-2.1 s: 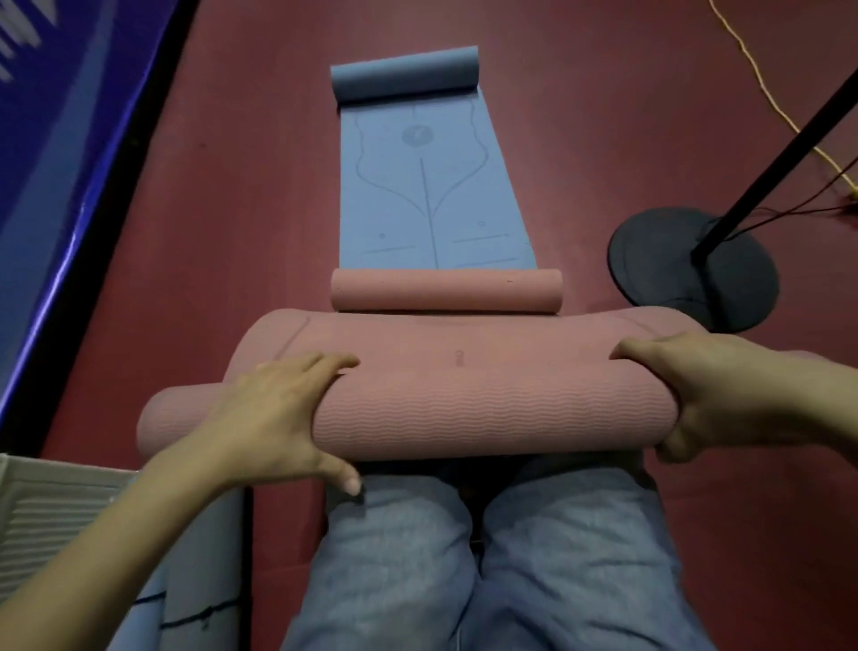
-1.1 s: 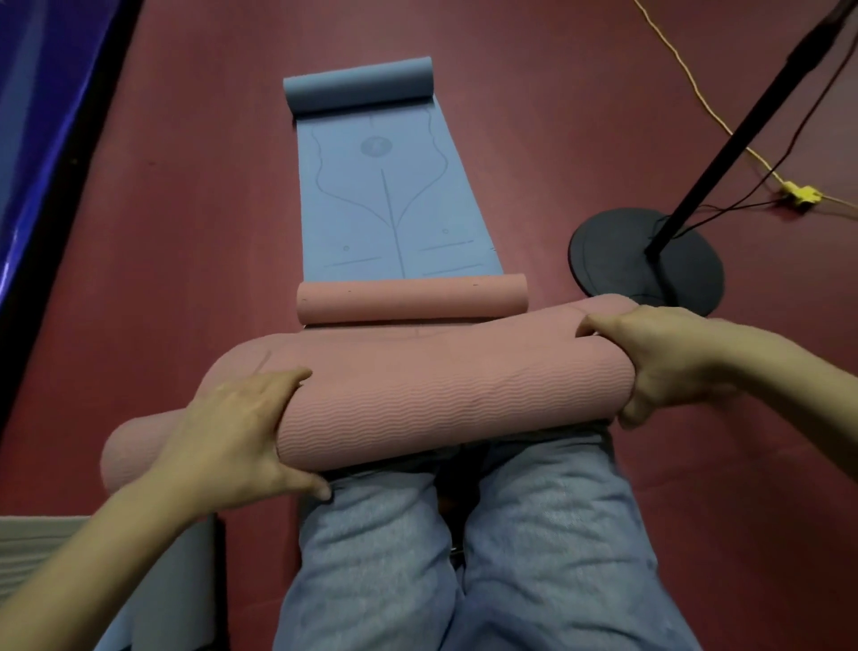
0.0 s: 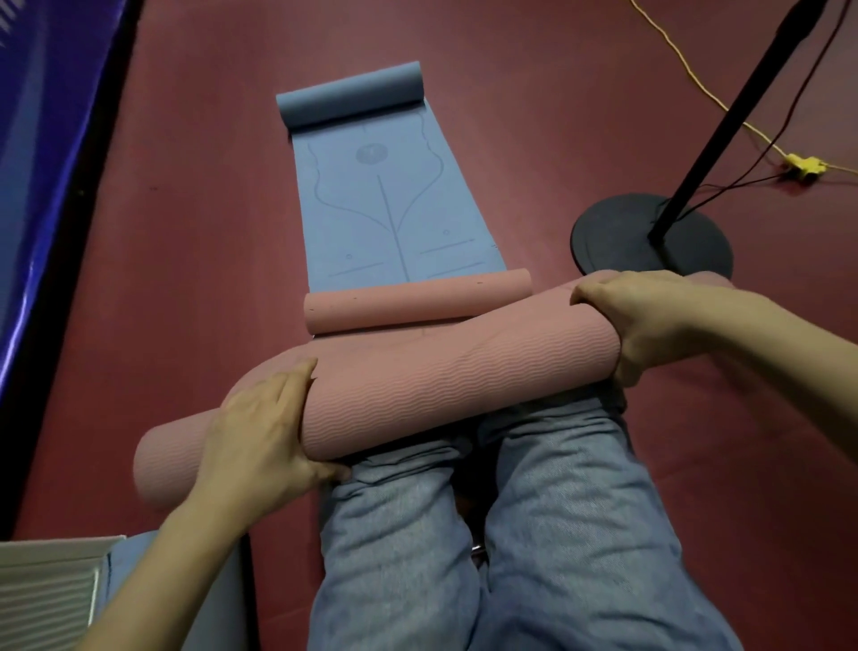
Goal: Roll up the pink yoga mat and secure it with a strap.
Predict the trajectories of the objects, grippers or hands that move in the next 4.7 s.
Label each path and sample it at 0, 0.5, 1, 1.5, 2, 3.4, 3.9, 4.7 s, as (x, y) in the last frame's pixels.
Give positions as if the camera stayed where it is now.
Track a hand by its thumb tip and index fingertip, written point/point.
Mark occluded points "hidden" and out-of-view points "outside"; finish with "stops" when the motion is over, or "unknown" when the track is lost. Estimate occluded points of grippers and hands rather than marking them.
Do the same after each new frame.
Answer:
pink yoga mat: (442, 369) (449, 359) (441, 354) (450, 350) (459, 425) (457, 408) (459, 387) (455, 369)
left hand: (351, 488)/(311, 368) (348, 444)/(338, 366) (358, 464)/(320, 342) (319, 444)/(303, 362) (342, 555)/(339, 460) (362, 549)/(339, 421) (383, 486)/(366, 385) (380, 453)/(360, 372)
right hand: (619, 394)/(568, 310) (610, 398)/(579, 317) (600, 376)/(559, 302) (648, 377)/(586, 284) (687, 507)/(613, 411) (641, 485)/(597, 377) (621, 450)/(582, 352) (605, 424)/(562, 328)

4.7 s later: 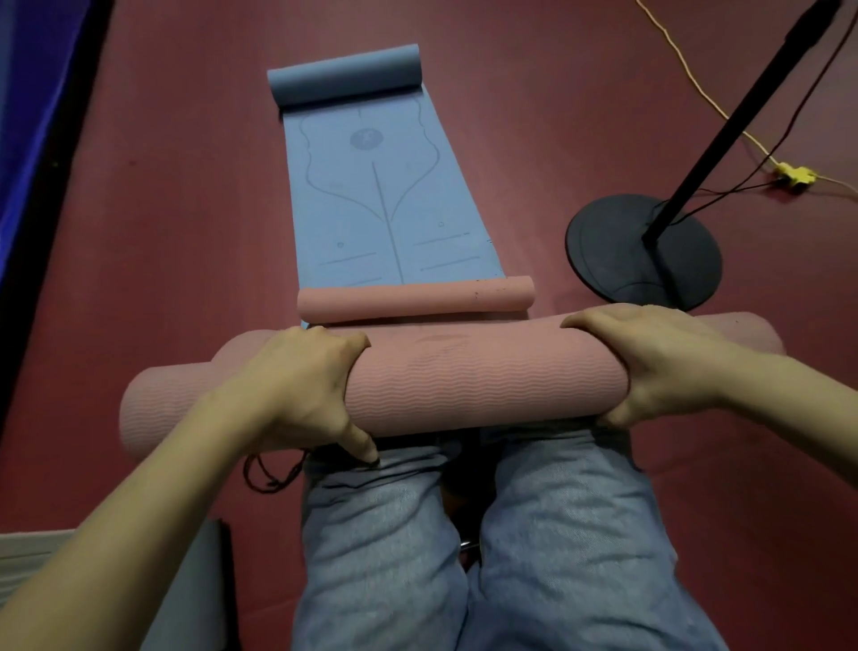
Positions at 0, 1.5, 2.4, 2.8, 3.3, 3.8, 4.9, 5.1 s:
pink yoga mat: (456, 373) (458, 336) (460, 425) (454, 404) (446, 387) (440, 373) (451, 334) (450, 331)
left hand: (376, 459)/(356, 372) (355, 401)/(367, 318) (377, 559)/(374, 398) (396, 540)/(352, 387) (386, 495)/(375, 365) (408, 485)/(361, 302) (400, 397)/(376, 306) (386, 436)/(366, 307)
right hand: (606, 434)/(565, 333) (553, 388)/(559, 297) (612, 516)/(592, 386) (605, 456)/(564, 359) (575, 469)/(548, 356) (577, 428)/(528, 333) (553, 383)/(504, 283) (539, 376)/(499, 269)

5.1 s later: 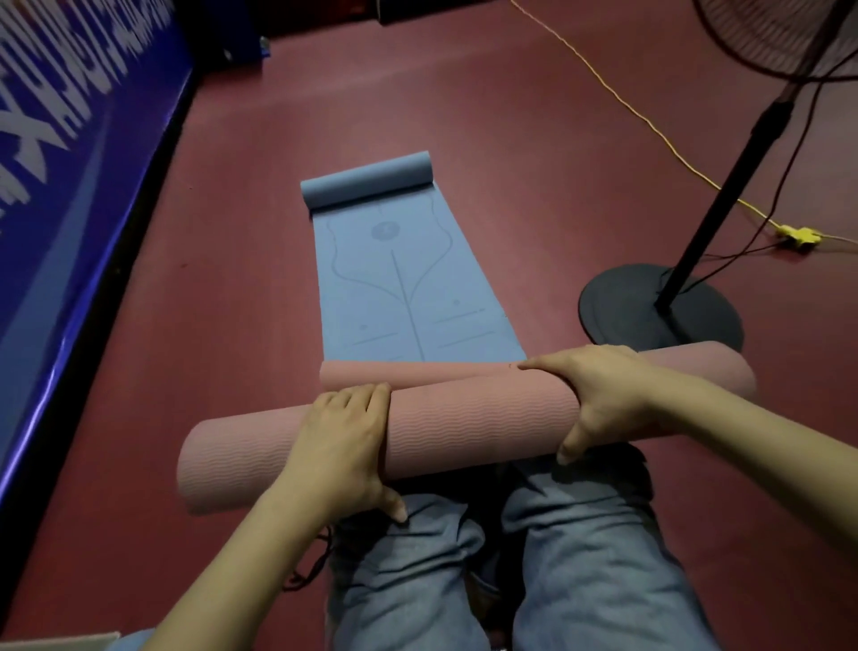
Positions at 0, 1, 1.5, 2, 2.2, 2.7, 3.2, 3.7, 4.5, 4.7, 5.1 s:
pink yoga mat: (466, 420) (494, 537) outside outside outside outside outside outside outside outside outside
left hand: (409, 530)/(388, 399) outside/(351, 535) outside outside outside outside outside outside outside outside outside
right hand: (556, 464)/(509, 357) (709, 590)/(638, 436) outside outside outside outside outside outside outside outside outside

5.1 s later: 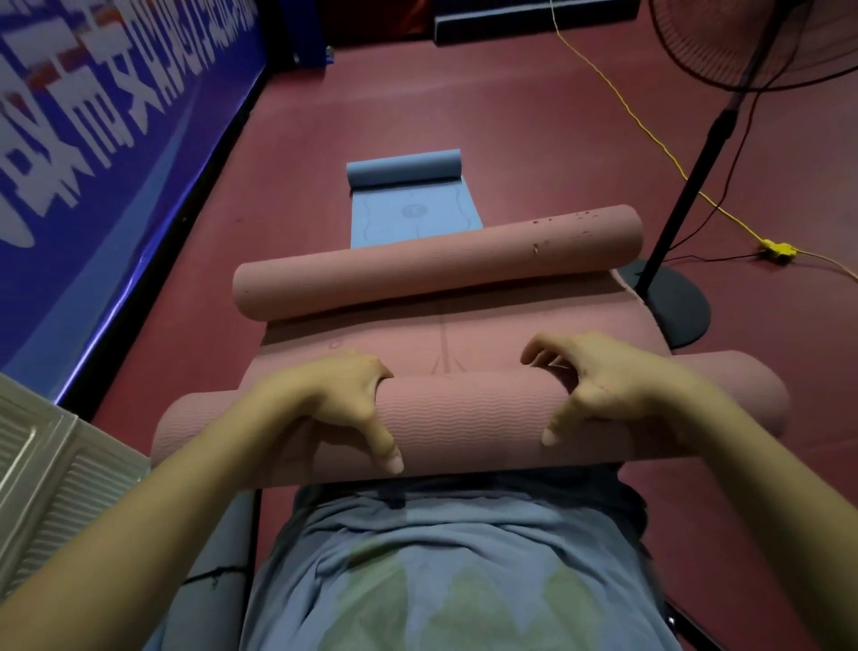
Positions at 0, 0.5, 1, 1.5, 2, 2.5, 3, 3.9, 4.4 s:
pink yoga mat: (463, 389) (464, 373) (458, 364) (456, 363) (471, 406) (456, 380) (454, 359) (463, 407) (464, 393)
left hand: (396, 469)/(386, 414) (392, 426)/(403, 346) (399, 444)/(389, 351) (395, 444)/(380, 364) (401, 492)/(388, 421) (396, 425)/(397, 383) (398, 400)/(397, 337) (394, 452)/(403, 413) (403, 435)/(432, 344)
right hand: (547, 447)/(523, 365) (531, 400)/(516, 349) (507, 441)/(522, 346) (520, 438)/(523, 354) (561, 484)/(545, 404) (524, 396)/(526, 336) (511, 316)/(510, 326) (518, 342)/(527, 357) (515, 332)/(529, 343)

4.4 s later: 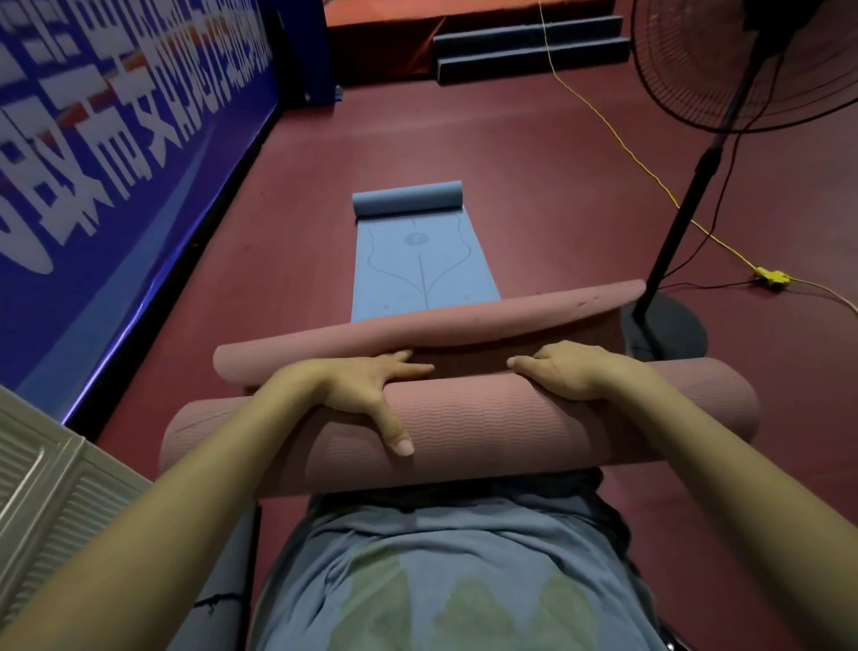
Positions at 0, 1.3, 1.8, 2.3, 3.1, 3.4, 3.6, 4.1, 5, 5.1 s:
pink yoga mat: (463, 416) (431, 392) (429, 412) (430, 394) (427, 383) (431, 394) (416, 381) (432, 356) (473, 335) (458, 332)
left hand: (403, 455)/(432, 369) (384, 468)/(381, 358) (371, 453)/(384, 408) (382, 403)/(378, 348) (378, 435)/(390, 352) (385, 436)/(397, 372) (393, 400)/(390, 333) (412, 383)/(406, 328) (457, 366)/(452, 325) (445, 363)/(439, 320)
right hand: (511, 357)/(525, 367) (468, 337)/(490, 352) (462, 347)/(487, 356) (468, 352)/(485, 361) (458, 322)/(473, 336) (466, 333)/(482, 346) (484, 348)/(505, 362) (474, 351)/(438, 373) unknown

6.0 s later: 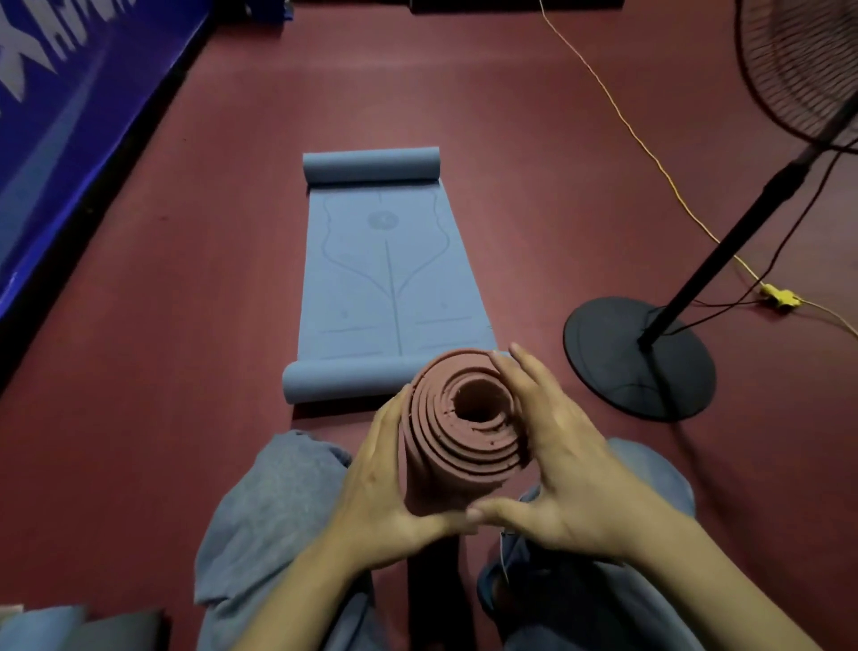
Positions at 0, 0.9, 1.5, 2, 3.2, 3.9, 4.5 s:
pink yoga mat: (463, 432) (424, 421) (401, 517) stops
black elastic strap: (223, 553) (223, 553) (223, 553) (223, 553) (295, 453) (429, 505) (399, 487)
left hand: (481, 520)/(420, 389) (441, 460)/(408, 352) (240, 557)/(246, 556) (281, 554)/(267, 553) (300, 357)/(283, 408) (294, 631)/(270, 570) outside/(250, 546)
right hand: (465, 513)/(494, 352) (405, 467)/(418, 315) (442, 359)/(433, 387) (372, 367)/(378, 388) (331, 375)/(368, 386) (533, 505)/(517, 474) (542, 564)/(521, 468)

